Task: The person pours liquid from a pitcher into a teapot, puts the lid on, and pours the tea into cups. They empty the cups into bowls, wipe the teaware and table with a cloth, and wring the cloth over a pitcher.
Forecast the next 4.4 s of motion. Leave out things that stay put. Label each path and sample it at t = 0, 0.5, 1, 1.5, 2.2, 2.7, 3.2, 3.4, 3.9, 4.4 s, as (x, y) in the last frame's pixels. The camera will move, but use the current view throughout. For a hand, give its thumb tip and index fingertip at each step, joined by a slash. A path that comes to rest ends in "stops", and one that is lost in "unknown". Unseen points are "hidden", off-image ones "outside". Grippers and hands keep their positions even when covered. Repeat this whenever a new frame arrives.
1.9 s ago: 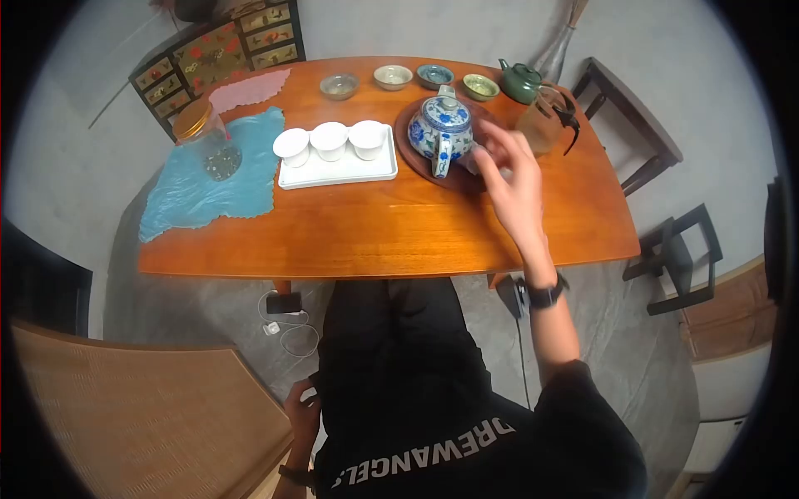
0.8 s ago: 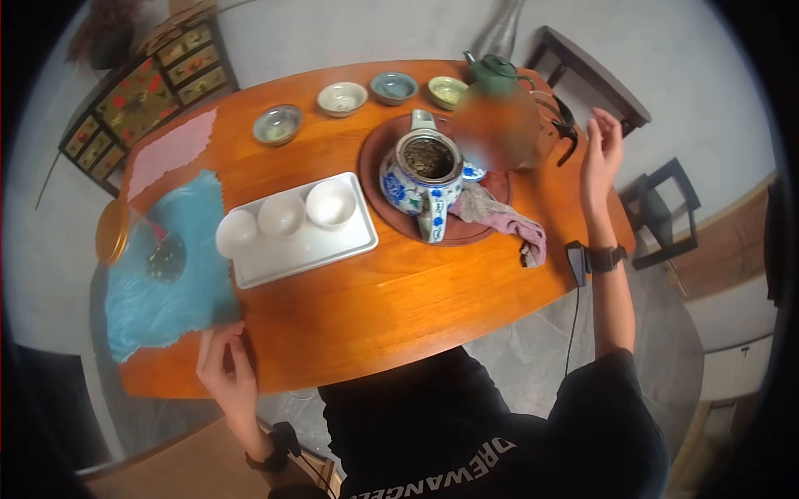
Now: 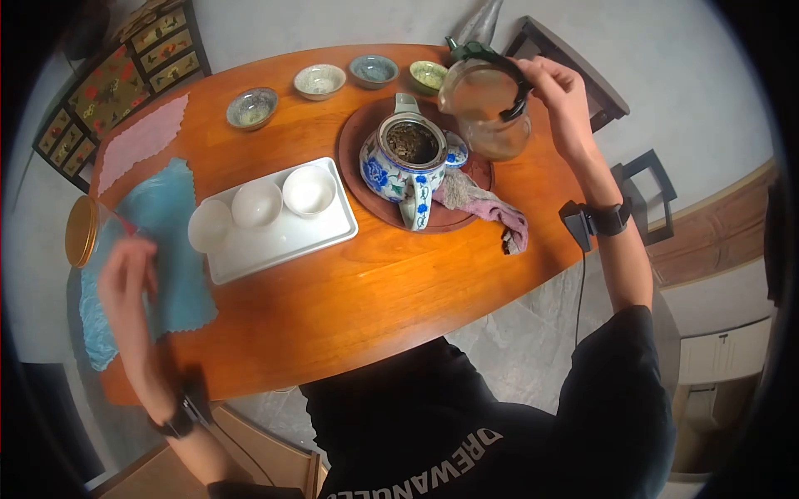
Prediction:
glass pitcher with black handle: (487, 109) (471, 115) (461, 106) (502, 106) (524, 138) (530, 139) stops
left hand: (137, 245)/(151, 252) (180, 213)/(186, 213) (190, 223)/(192, 215) (176, 205)/(186, 204) (187, 214)/(193, 206) (179, 214)/(187, 210) (180, 215)/(187, 213) (179, 215)/(186, 213) (181, 215)/(187, 215) (150, 225)/(156, 220)
right hand: (521, 62)/(517, 83) (481, 82)/(499, 90) (478, 76)/(501, 67) (545, 69)/(528, 69) (570, 126)/(562, 136) (583, 142)/(559, 140) (579, 147)/(581, 138) (585, 150)/(579, 143) (557, 137)/(545, 149) (468, 145)/(468, 150)

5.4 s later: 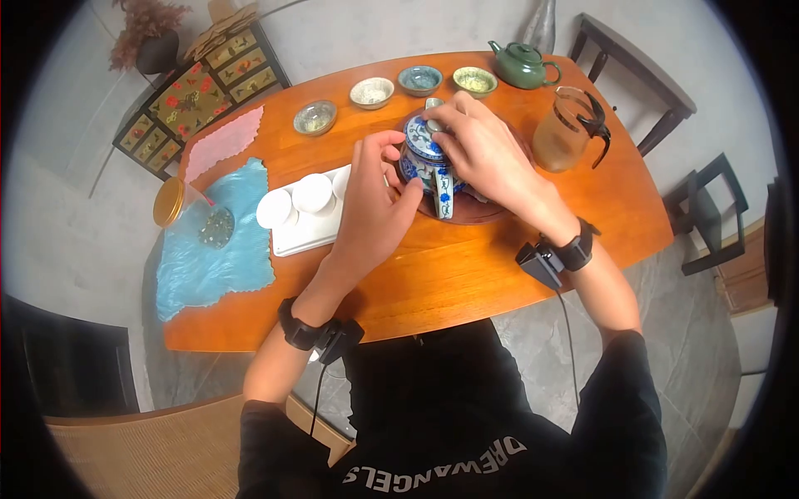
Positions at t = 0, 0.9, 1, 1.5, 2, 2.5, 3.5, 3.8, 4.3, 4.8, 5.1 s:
blue and white porcelain teapot: (432, 165) (451, 161) (452, 162) (431, 146) (409, 129) (406, 140) (336, 135) (353, 156) (272, 159) (298, 149) (300, 71)
blue and white teapot lid: (429, 133) (437, 134) (438, 134) (394, 128) (365, 122) (379, 120) (287, 144) (311, 150) (226, 174) (255, 143) (258, 67)
left hand: (413, 185)/(406, 145) (426, 203)/(429, 144) (427, 205)/(431, 145) (428, 218)/(395, 144) (422, 213)/(367, 140) (411, 213)/(370, 143) (351, 224)/(292, 170) (353, 225)/(298, 176) (311, 235)/(235, 195) (314, 212)/(246, 171) (323, 109)/(246, 73)
right hand: (442, 136)/(437, 118) (478, 145)/(474, 130) (481, 132)/(475, 123) (430, 96)/(423, 96) (388, 78)/(383, 77) (427, 89)/(417, 88) (310, 86)/(310, 89) (353, 98)/(344, 102) (225, 115)/(227, 121) (295, 93)/(289, 95) (304, 18)/(298, 23)

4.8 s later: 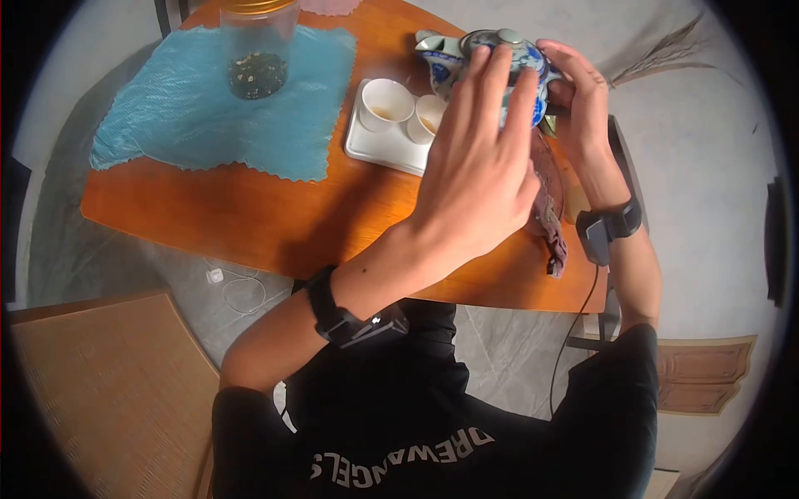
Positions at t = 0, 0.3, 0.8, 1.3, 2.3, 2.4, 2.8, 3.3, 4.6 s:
blue and white porcelain teapot: (492, 80) (541, 31) (509, 38) (519, 48) (563, 79) (577, 84) (579, 95) (585, 108) (581, 106)
blue and white teapot lid: (504, 47) (546, 5) (495, 21) (526, 28) (571, 61) (583, 63) (569, 80) (588, 89) (568, 97)
left hand: (521, 157)/(531, 76) (575, 95)/(578, 19) (529, 82)/(502, 20) (548, 88)/(543, 34) (587, 110)/(578, 63) (598, 115)/(590, 68) (595, 128)/(572, 79) (603, 133)/(600, 89) (595, 133)/(572, 85)
right hand: (553, 54)/(538, 44) (590, 21)/(576, 13) (519, 9)/(514, 10) (557, 40)/(550, 34) (594, 72)/(590, 70) (604, 73)/(601, 71) (586, 68)/(583, 67) (613, 98)/(607, 94) (579, 86)/(578, 88)

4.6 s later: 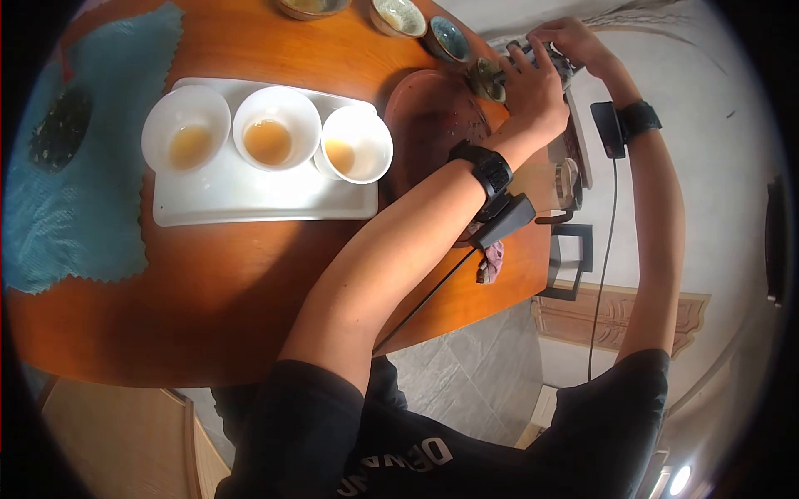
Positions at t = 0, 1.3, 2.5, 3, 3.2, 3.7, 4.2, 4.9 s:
blue and white porcelain teapot: (537, 66) (543, 70) (468, 120) (468, 139) stops
blue and white teapot lid: (517, 52) (520, 54) (496, 93) (491, 116) stops
white teacup: (187, 130) (187, 130) (187, 130) (183, 124) (213, 100) (301, 116) (209, 93) (196, 106)
white teacup: (355, 143) (355, 143) (355, 143) (355, 143) (355, 143) (354, 142) (349, 108) (362, 107)
right hand: (535, 40)/(533, 41) (539, 38)/(538, 41) (513, 130)/(513, 113) (503, 202)/(551, 174) (410, 233)/(455, 177) (342, 187)/(380, 129) (361, 136)/(386, 77) (367, 135)/(387, 71)

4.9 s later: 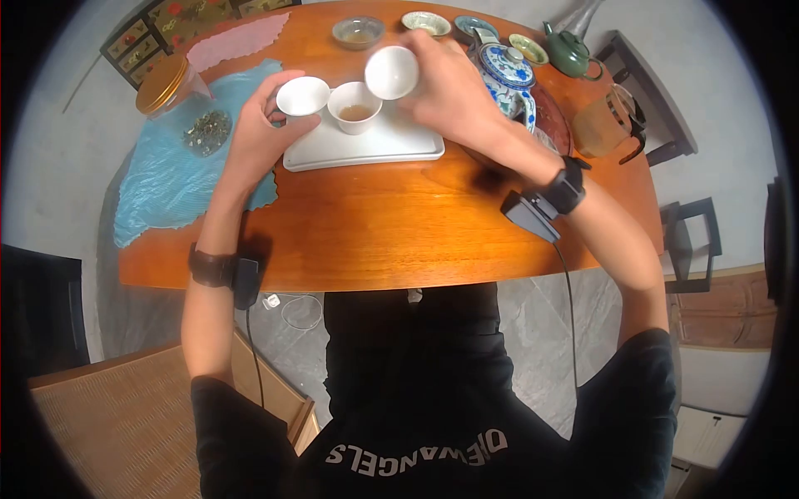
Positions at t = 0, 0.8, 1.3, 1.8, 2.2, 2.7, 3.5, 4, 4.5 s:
white teacup: (355, 107) (355, 107) (367, 78) (658, 87) (656, 93) (639, 94) (351, 97) (355, 103) (355, 103)
white teacup: (392, 74) (412, 99) stops
left hand: (316, 118)/(306, 76) (308, 128)/(306, 82) (310, 130)/(312, 82) (305, 130)/(310, 84) (304, 129)/(310, 84) (305, 131)/(311, 85) (306, 135)/(301, 76) (263, 78)/(269, 30) (375, 49)/(354, 1)
right hand: (404, 90)/(393, 49) (406, 120)/(418, 78) (369, 104)/(390, 67) (652, 93)/(654, 69) (664, 110)/(654, 70) (657, 105)/(630, 78) (353, 118)/(356, 81) outside (511, 60)/(524, 39)

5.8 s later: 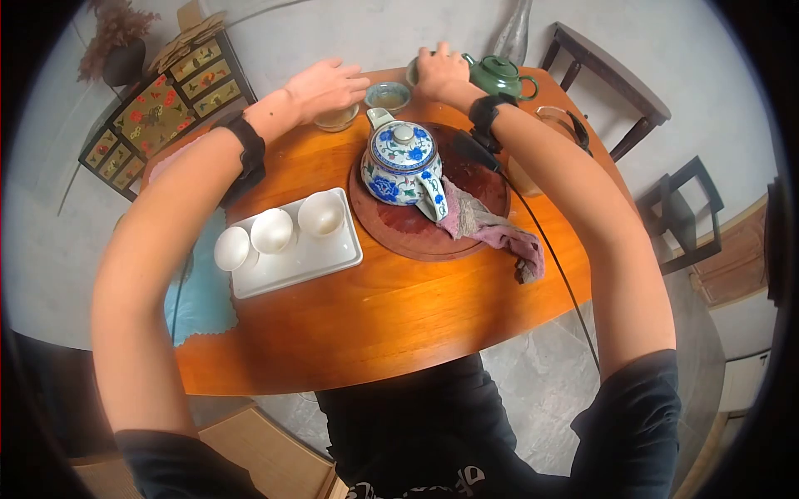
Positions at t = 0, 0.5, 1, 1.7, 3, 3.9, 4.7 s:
gray ceramic bowl: hidden (285, 91) (276, 136) (280, 145) stops
cream ceramic bowl: (335, 117) (335, 117) (335, 117) (345, 106) (571, 118) (404, 72) (341, 106)
blue ceramic bowl: (387, 97) (387, 97) (378, 92) (579, 98) (612, 120) (538, 68) (374, 99)
green ceramic bowl: (417, 71) (433, 93) (439, 96) (448, 99) (448, 99) (448, 99) hidden
left hand: (317, 110)/(354, 91) (290, 110)/(276, 73) (291, 153)/(271, 122) (353, 123)/(342, 101) (550, 130)/(582, 95) (406, 100)/(397, 55) (348, 131)/(340, 98)
right hand: (419, 86)/(428, 56) (427, 116)/(441, 86) (380, 112)/(382, 76) (585, 124)/(572, 67) (606, 138)/(608, 109) (532, 95)/(532, 44) (380, 118)/(373, 83)

